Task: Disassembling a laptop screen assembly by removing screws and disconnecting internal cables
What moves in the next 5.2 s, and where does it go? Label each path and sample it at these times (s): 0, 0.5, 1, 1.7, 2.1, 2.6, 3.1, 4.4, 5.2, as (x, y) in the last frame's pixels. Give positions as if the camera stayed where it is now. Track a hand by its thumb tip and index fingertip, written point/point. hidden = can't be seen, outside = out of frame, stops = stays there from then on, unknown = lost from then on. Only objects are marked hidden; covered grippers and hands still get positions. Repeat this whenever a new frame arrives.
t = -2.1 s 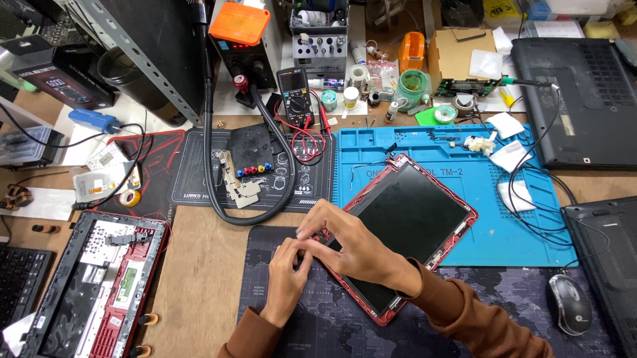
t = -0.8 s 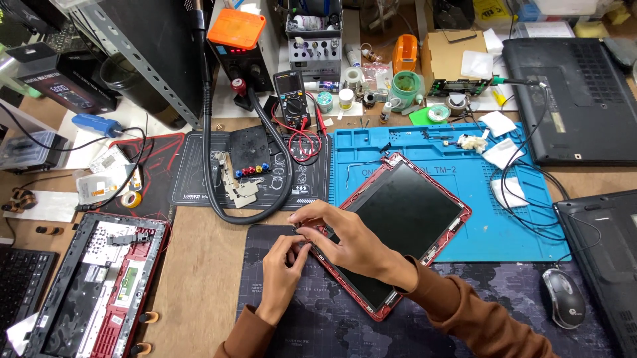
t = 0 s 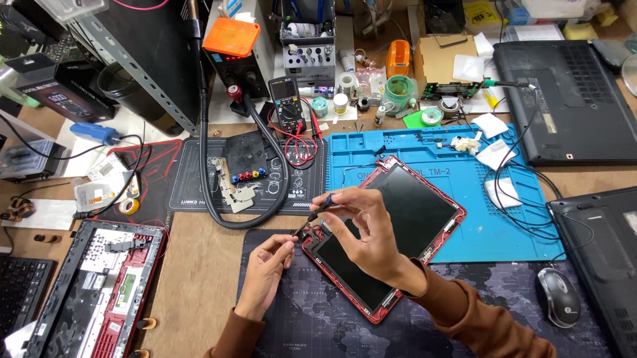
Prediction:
black precision screwdriver with blue cap: (317, 211) (319, 210) (324, 210) (368, 198) (404, 185) (463, 158) (481, 142) (502, 127) (514, 125)
left hand: (291, 243)/(297, 239) (293, 243)/(297, 240) (290, 239)/(294, 238) (310, 215)/(312, 212) (326, 200)/(328, 197) (358, 174)/(358, 174) (374, 158)/(372, 161) (394, 143)/(392, 143) (397, 140)/(395, 141)
right hand: (324, 219)/(338, 202) (325, 217)/(340, 199) (329, 220)/(345, 201) (372, 203)/(406, 188) (418, 187)/(468, 176) (480, 161)/(539, 156) (505, 142)/(564, 143) (532, 125)/(588, 128) (544, 124)/(604, 126)

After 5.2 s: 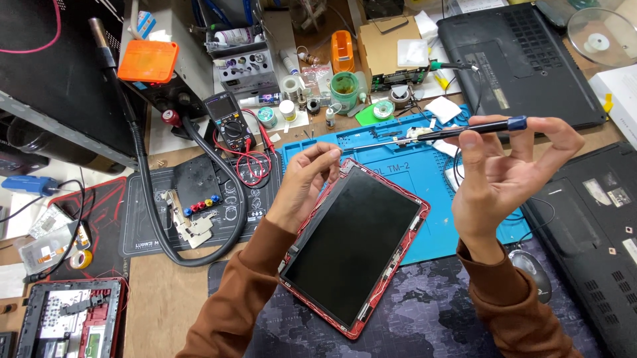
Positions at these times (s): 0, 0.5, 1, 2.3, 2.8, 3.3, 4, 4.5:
black precision screwdriver with blue cap: (443, 135) (450, 135) (460, 135) (492, 122) (496, 121) (496, 122) (472, 128) (448, 136)
left hand: (338, 154)/(337, 154) (332, 149)/(332, 151) (327, 141)/(327, 144) (334, 140)/(338, 146) (332, 141)/(338, 147) (333, 141)/(338, 144) (337, 138)/(338, 139) (344, 153)/(347, 152)
right hand: (472, 130)/(531, 129) (478, 133)/(539, 131) (490, 132)/(554, 133) (518, 120)/(582, 122) (523, 118)/(587, 120) (523, 118)/(589, 121) (499, 123)/(556, 122) (462, 131)/(504, 124)

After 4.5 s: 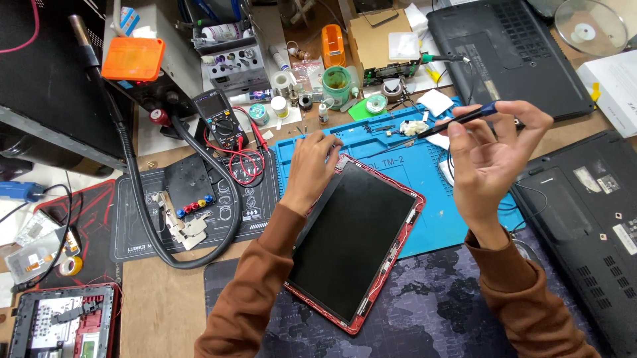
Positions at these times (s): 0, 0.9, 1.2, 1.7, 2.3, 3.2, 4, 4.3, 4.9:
black precision screwdriver with blue cap: (444, 126) (436, 133) (434, 133) (432, 133) (432, 133) (394, 139) (370, 136) (365, 135) (355, 135)
left hand: (339, 148)/(342, 146) (355, 160)/(360, 158) (356, 160)/(361, 158) (355, 169)/(358, 166) (350, 170)/(356, 167) (347, 171)/(355, 165) (342, 171)/(353, 160) (344, 171)/(353, 161) (332, 170)/(338, 157)
right hand: (458, 121)/(500, 112) (450, 128)/(493, 119) (448, 127)/(491, 119) (444, 126)/(483, 117) (443, 125)/(481, 117) (402, 131)/(422, 112) (376, 130)/(389, 109) (369, 127)/(380, 105) (351, 131)/(361, 107)

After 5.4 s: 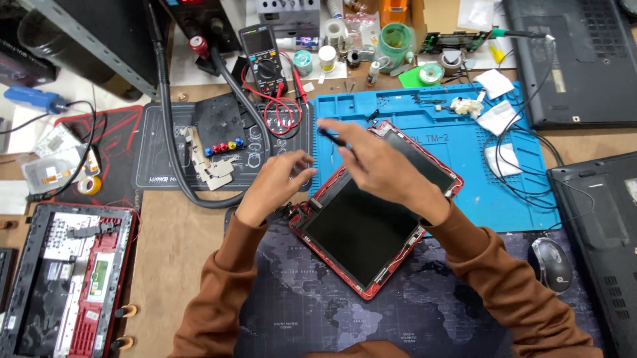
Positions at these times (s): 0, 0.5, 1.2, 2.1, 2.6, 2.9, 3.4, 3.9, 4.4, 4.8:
black precision screwdriver with blue cap: (334, 138) (287, 189) (366, 132) (415, 110) (416, 109) (417, 108) (418, 106) (413, 111) (408, 115) (406, 120)
small black hinge piece: (286, 211) (285, 207) (339, 134) (392, 109) (397, 104) (396, 102) (395, 104) (392, 106) (389, 108) (384, 110)
left hand: (315, 173)/(316, 165) (286, 213)/(286, 205) (329, 141)/(330, 135) (381, 120)/(384, 115) (383, 115)/(386, 112) (382, 113)/(385, 95) (385, 120)/(386, 109) (383, 118)/(381, 108) (382, 120)/(375, 114) (381, 120)/(375, 112)
right hand: (342, 150)/(319, 124) (300, 192)/(278, 183) (348, 142)/(354, 140) (395, 113)/(395, 108) (397, 110)/(400, 111) (396, 110)/(400, 110) (395, 111)/(399, 109) (392, 112)/(397, 113) (388, 118)/(393, 118) (386, 119)/(385, 117)

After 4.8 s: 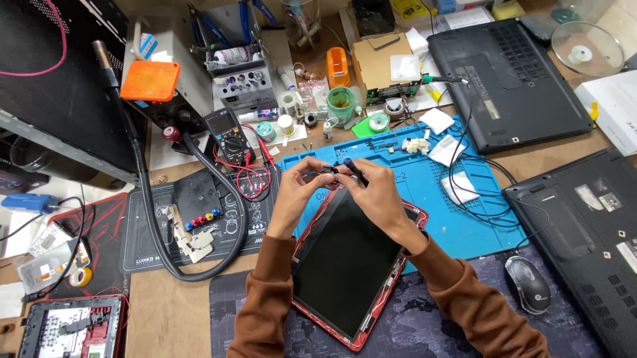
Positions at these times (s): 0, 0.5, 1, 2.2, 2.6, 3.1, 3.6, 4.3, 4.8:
black precision screwdriver with blue cap: (356, 173) (365, 177) (410, 175) (435, 123) (437, 127) (396, 133) (370, 149) (366, 150) (362, 151)
small black hinge piece: (330, 171) (341, 172) (393, 173) hidden hidden hidden hidden hidden hidden
left hand: (335, 175)/(330, 168) (345, 176)/(340, 170) (391, 176)/(388, 166) (402, 170)/(404, 163) (376, 165)/(379, 157) (346, 171)/(349, 161) (350, 188)/(352, 180) (351, 185)/(354, 179) (356, 180)/(355, 180)
right hand: (339, 175)/(336, 173) (351, 182)/(350, 178) (399, 181)/(400, 178) (455, 135)/(441, 127) (442, 135)/(439, 126) (406, 145)/(398, 127) (369, 147)/(381, 121) (358, 148)/(374, 126) (354, 140)/(363, 133)

